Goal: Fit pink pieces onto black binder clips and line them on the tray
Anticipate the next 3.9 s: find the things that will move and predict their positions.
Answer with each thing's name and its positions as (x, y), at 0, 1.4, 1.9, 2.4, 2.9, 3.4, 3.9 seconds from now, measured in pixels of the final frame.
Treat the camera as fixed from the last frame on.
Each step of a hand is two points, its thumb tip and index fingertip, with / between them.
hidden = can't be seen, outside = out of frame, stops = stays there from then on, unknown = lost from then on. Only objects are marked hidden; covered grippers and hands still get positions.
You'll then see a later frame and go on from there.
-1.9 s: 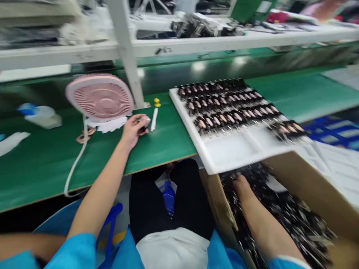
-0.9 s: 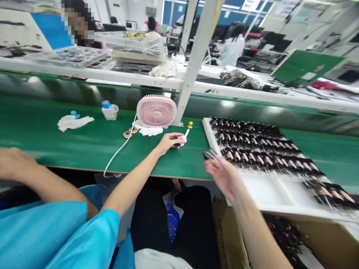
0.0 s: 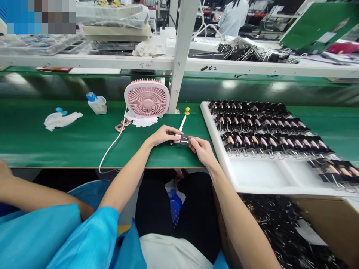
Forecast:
pink square piece: (177, 138) (354, 177) (352, 172) (357, 169) stops
pink square piece: (126, 123) hidden hidden (173, 122) (187, 125) (184, 124) (182, 124)
black binder clip: (171, 139) (350, 167) (348, 164) hidden hidden hidden hidden
black binder clip: (185, 140) outside (357, 181) hidden hidden hidden hidden
black binder clip: hidden hidden hidden hidden (307, 228) outside (213, 146)
right hand: (190, 138)/(185, 141) (340, 180)/(353, 182) (329, 172)/(339, 171) (295, 225)/(294, 223) (300, 233)/(299, 235) outside (221, 151)/(216, 149)

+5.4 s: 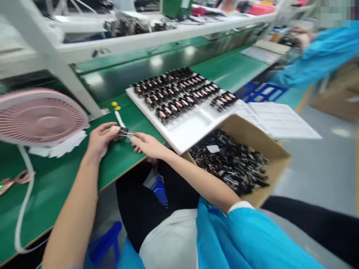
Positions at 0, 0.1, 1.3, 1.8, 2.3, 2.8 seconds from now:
pink square piece: (115, 131) (112, 128) (118, 130) (112, 140) (115, 147) (115, 148)
black binder clip: (123, 133) (120, 131) (113, 136) (105, 145) (107, 150) (107, 151)
black binder clip: hidden hidden (217, 113) (127, 139) (125, 145) (124, 146)
left hand: (122, 130)/(117, 124) (118, 127)/(113, 120) (121, 131)/(118, 126) (114, 140)/(113, 135) (117, 148)/(120, 140) (118, 150)/(122, 142)
right hand: (130, 139)/(131, 136) (147, 164)/(141, 153) (182, 133)/(185, 135) (126, 135)/(133, 140) (126, 142)/(128, 144) (124, 144)/(126, 142)

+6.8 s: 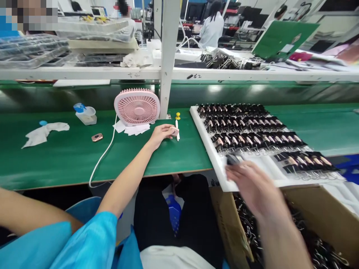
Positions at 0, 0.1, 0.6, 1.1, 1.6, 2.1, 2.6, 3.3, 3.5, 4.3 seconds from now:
pink square piece: (173, 132) (171, 130) (173, 132) (168, 133) (165, 123) (166, 126) (174, 131) (175, 136) (176, 138) (172, 138)
black binder clip: (233, 161) (188, 144) (181, 136) (179, 136) (169, 131) (171, 133) (171, 134) (168, 138) stops
black binder clip: hidden hidden hidden hidden hidden hidden (289, 214) (184, 140) (183, 139) (179, 139)
left hand: (177, 129)/(174, 127) (175, 128)/(173, 126) (175, 128)/(174, 127) (180, 131)/(177, 129) (178, 123)/(176, 122) (180, 129)/(176, 124) (181, 133)/(177, 127) (178, 138)/(177, 134) stops
right hand: (243, 168)/(235, 167) (196, 147)/(193, 146) (185, 136)/(181, 137) (182, 135)/(179, 137) (247, 209)/(242, 214) (272, 198)/(280, 207) (287, 204)/(291, 206) (189, 134)/(188, 134) (188, 133)/(188, 132) (185, 134)/(186, 132)

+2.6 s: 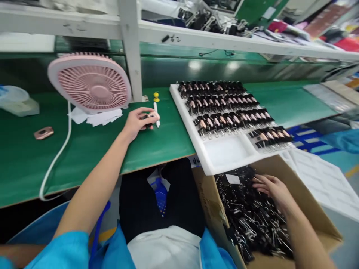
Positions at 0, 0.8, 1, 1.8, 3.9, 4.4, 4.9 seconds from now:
pink square piece: (154, 116) (155, 122) (155, 124) (151, 125) (292, 132) stops
pink square piece: (43, 133) (43, 133) (43, 133) (43, 133) (43, 133) (82, 121) (122, 109)
black binder clip: (147, 121) (143, 128) (143, 129) (142, 129) hidden hidden hidden
black binder clip: (255, 181) (163, 127) (161, 126) (157, 126) hidden hidden hidden
left hand: (159, 119)/(154, 112) (155, 127)/(154, 121) (156, 128)/(155, 122) (156, 129)/(157, 121) (44, 133)/(31, 136) unknown
right hand: (255, 173)/(257, 174) (168, 120)/(167, 120) (167, 119)/(167, 117) (163, 120)/(164, 118) unknown

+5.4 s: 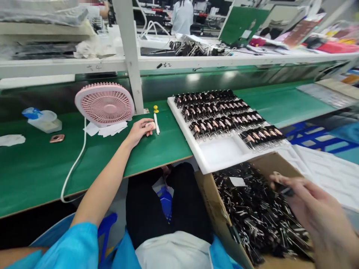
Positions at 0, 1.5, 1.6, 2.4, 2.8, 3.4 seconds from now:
pink square piece: (150, 126) (149, 126) (150, 126) (163, 123) (156, 124) (150, 139)
black binder clip: (283, 188) (155, 126) (152, 128) (146, 128) (146, 131) (143, 139)
left hand: (155, 127)/(153, 122) (152, 127)/(148, 122) (150, 125)/(146, 121) (153, 123)/(147, 121) (155, 124)/(150, 120) (153, 137)/(153, 133)
right hand: (288, 179)/(284, 182) (157, 118)/(159, 124) (156, 125)/(159, 130) (217, 186)/(222, 189) unknown

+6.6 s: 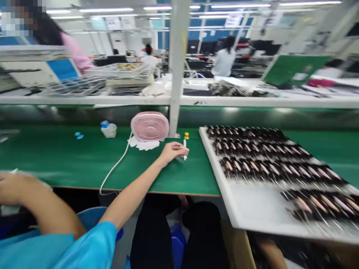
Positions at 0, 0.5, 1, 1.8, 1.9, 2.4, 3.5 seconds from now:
pink square piece: (185, 152) (186, 152) (182, 153) (182, 147) (181, 147) (182, 148) (179, 143)
black binder clip: hidden hidden (290, 212) (193, 151) (192, 152) (189, 157) (178, 150)
left hand: (189, 151)/(184, 148) (189, 152)/(186, 149) (186, 153)/(184, 149) (183, 147)/(181, 144) (183, 147)/(181, 143) (182, 147)/(182, 144) (183, 144)/(182, 140)

